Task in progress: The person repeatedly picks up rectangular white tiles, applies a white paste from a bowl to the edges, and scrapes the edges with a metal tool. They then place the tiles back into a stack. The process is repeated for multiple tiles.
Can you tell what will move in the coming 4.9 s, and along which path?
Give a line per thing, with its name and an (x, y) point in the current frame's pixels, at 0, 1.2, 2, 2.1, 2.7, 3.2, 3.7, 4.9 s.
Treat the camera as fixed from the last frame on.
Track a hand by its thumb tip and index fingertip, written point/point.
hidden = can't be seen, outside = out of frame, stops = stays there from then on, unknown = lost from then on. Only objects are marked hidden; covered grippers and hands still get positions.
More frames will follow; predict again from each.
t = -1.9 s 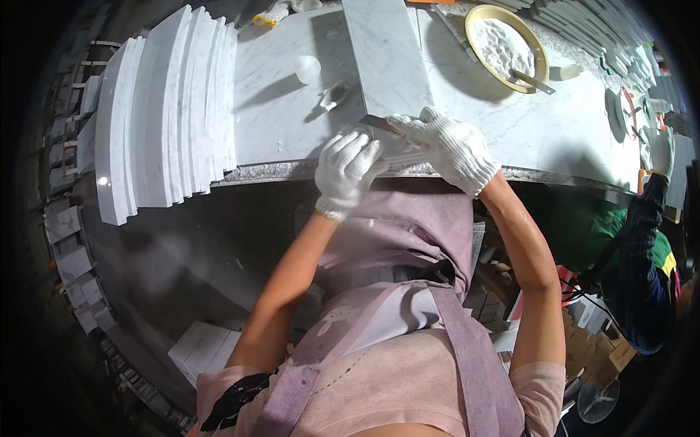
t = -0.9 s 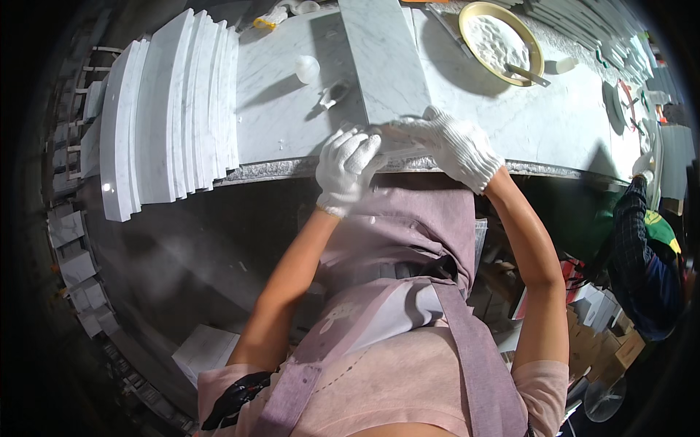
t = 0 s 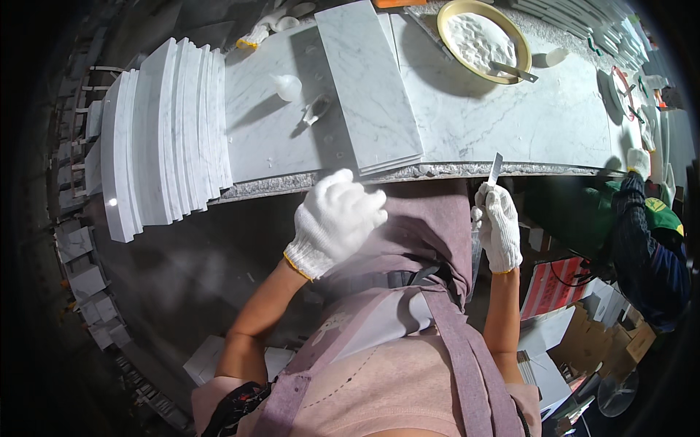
flat metal scraper blade: (494, 173) (495, 140) (481, 54) (480, 55) (475, 55) (475, 55) (436, 128) (433, 182)
left hand: (380, 213)/(378, 193) (423, 266)/(420, 240) (454, 300)/(447, 278) (454, 300)/(447, 278) (441, 290)/(432, 270) (415, 283)/(411, 258) (398, 250)/(394, 234) (378, 223)/(369, 217)
right hand: (493, 191)/(481, 189) (503, 162)/(503, 146) (493, 62)/(491, 58) (492, 61)/(489, 58) (487, 60)/(483, 57) (489, 61)/(485, 58) (456, 138)/(451, 128) (439, 200)/(426, 189)

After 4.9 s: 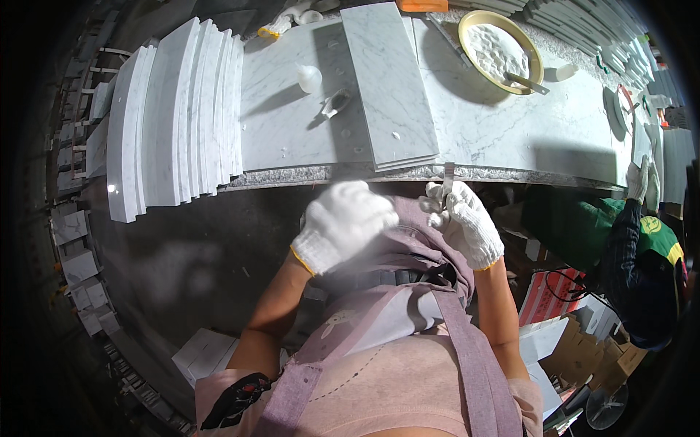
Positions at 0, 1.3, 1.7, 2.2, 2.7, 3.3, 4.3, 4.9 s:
flat metal scraper blade: (447, 182) (399, 138) (406, 152) (408, 151) (410, 153) (409, 150) (466, 104) (465, 104)
small translucent squeeze bottle: (310, 79) (300, 121) (300, 122) (299, 128) (306, 130) (313, 133) (353, 147) (363, 145)
left hand: (391, 218)/(383, 212) (317, 120)/(301, 115) (318, 119)/(302, 114) (317, 126)/(302, 121) (324, 131)/(307, 116) (330, 138)/(316, 121) (343, 157)/(342, 130) (346, 156)/(350, 127)
right hand: (453, 199)/(439, 189) (415, 160)/(404, 133) (419, 180)/(407, 154) (423, 177)/(412, 151) (426, 179)/(414, 154) (426, 174)/(411, 147) (464, 133)/(469, 109) (463, 132)/(468, 109)

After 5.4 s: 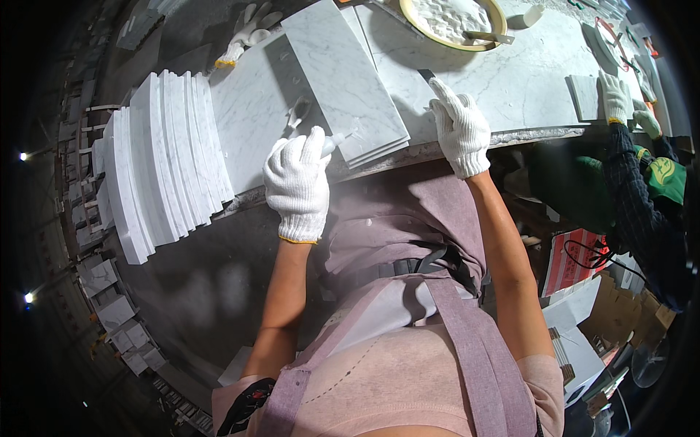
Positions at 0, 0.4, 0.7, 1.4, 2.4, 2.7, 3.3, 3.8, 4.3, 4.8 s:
flat metal scraper blade: (428, 76) (427, 76) (427, 76) (428, 76) (431, 77) (463, 130) (437, 168) (439, 176) (387, 223) (394, 229)
small translucent squeeze bottle: (327, 146) (328, 145) (328, 145) hidden (301, 146) (259, 127) (262, 97) stops
right hand: (434, 106)/(432, 82) (435, 106)/(431, 82) (435, 106)/(432, 82) (435, 106)/(432, 82) (440, 109)/(438, 83) (466, 146)/(470, 121) (439, 186)/(434, 174) (442, 188)/(441, 176) (404, 231)/(396, 222) (407, 233)/(402, 216)

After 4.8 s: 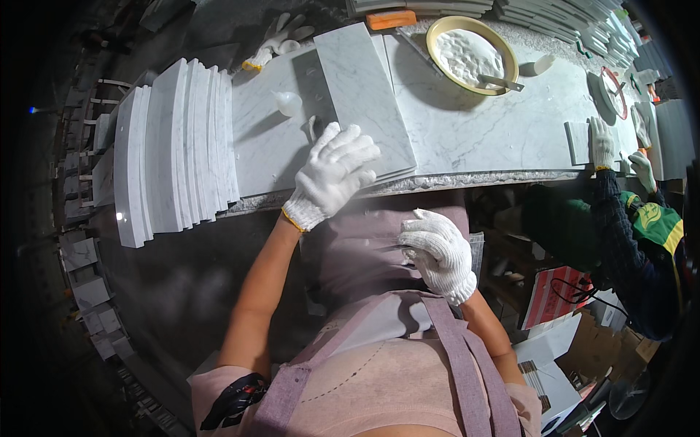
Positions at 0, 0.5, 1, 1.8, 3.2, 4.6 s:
flat metal scraper blade: (394, 249) (396, 248) (391, 241) (400, 236) (401, 131) (362, 137)
left hand: (369, 176)/(373, 149) (378, 153)/(367, 118) (390, 165)/(374, 127) (378, 179)/(371, 150) (373, 175)/(362, 134) (366, 186)/(364, 175)
right hand: (404, 254)/(403, 238) (404, 254)/(404, 237) (409, 246)/(404, 230) (418, 239)/(415, 225) (426, 154)/(419, 138) (397, 150)/(375, 132)

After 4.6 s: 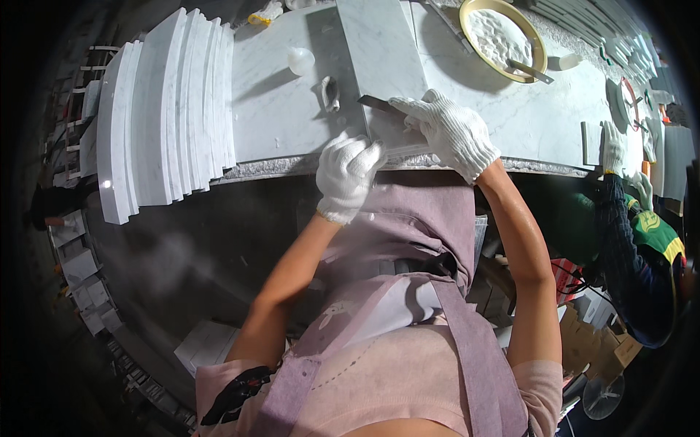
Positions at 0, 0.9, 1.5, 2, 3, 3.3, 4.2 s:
flat metal scraper blade: (381, 105) (379, 117) (378, 116) (377, 115) (375, 119) (376, 121) (388, 150)
left hand: (379, 158)/(380, 146) (374, 156)/(380, 146) (375, 155)/(379, 145) (379, 155)/(380, 147) (369, 170)/(370, 156) (364, 183)/(365, 168) (360, 169)/(360, 154)
right hand: (418, 123)/(396, 100) (418, 138)/(398, 110) (417, 139)/(394, 113) (410, 134)/(391, 106) (409, 125)/(388, 104) (410, 128)/(392, 108) (425, 159)/(399, 142)

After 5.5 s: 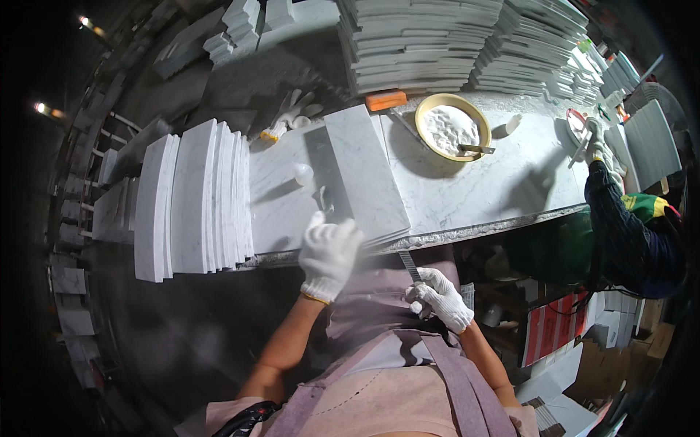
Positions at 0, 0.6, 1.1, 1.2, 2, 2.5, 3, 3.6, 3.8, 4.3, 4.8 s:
flat metal scraper blade: (411, 269) (400, 271) (394, 274) (395, 273) (418, 274) (408, 275) (408, 276) (444, 258) (453, 250) (456, 251) (399, 234)
small curled piece of sandpaper: (325, 200) (320, 194) (326, 195) (326, 196) (360, 190) (372, 202) (374, 201) (351, 208) (344, 210) (327, 215) (327, 215)
left hand: (361, 240)/(353, 222) (338, 214)/(326, 199) (327, 207)/(323, 198) (324, 210)/(320, 202) (349, 201)/(345, 189) (356, 222)/(369, 213) (362, 217)/(367, 218) (329, 219)/(318, 213) (365, 214)/(354, 199) (399, 228)/(402, 194) (363, 255)/(356, 237)
right hand: (418, 287)/(414, 276) (403, 291)/(402, 275) (397, 298)/(394, 288) (398, 297)/(395, 286) (420, 292)/(416, 285) (414, 292)/(408, 288) (416, 291)/(411, 289) (443, 270)/(438, 267) (448, 263)/(443, 262) (452, 261)/(446, 262) (412, 244)/(407, 237)

